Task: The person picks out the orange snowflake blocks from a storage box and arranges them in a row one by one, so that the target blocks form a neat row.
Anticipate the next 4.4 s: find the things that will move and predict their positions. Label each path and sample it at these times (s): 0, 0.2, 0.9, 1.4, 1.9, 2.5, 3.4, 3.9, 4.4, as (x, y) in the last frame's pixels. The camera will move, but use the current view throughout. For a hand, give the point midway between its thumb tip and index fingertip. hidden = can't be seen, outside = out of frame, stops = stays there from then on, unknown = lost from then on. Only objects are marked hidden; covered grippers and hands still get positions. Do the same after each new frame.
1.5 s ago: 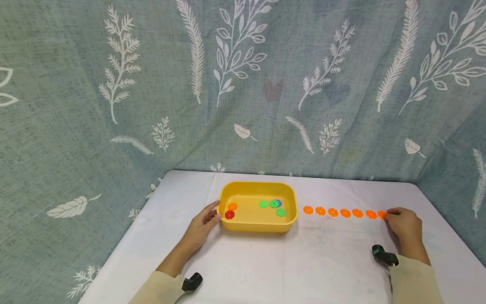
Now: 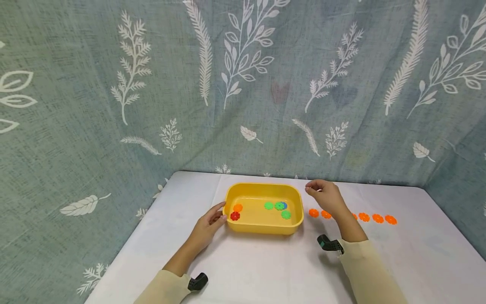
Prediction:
orange snowflake block: (238, 208) (238, 208) (238, 208) (238, 208) (238, 208) (239, 212) (242, 212) (253, 209) (261, 208)
right hand: (296, 187) (279, 190) (240, 200) (231, 209) (234, 211) (231, 212) (235, 210) (246, 207) (254, 206)

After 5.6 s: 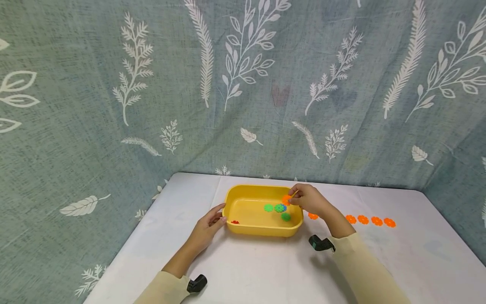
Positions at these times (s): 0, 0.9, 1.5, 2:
orange snowflake block: (287, 200) (338, 206) (370, 218) (391, 218)
right hand: (279, 198) (329, 206) (363, 216) (386, 216)

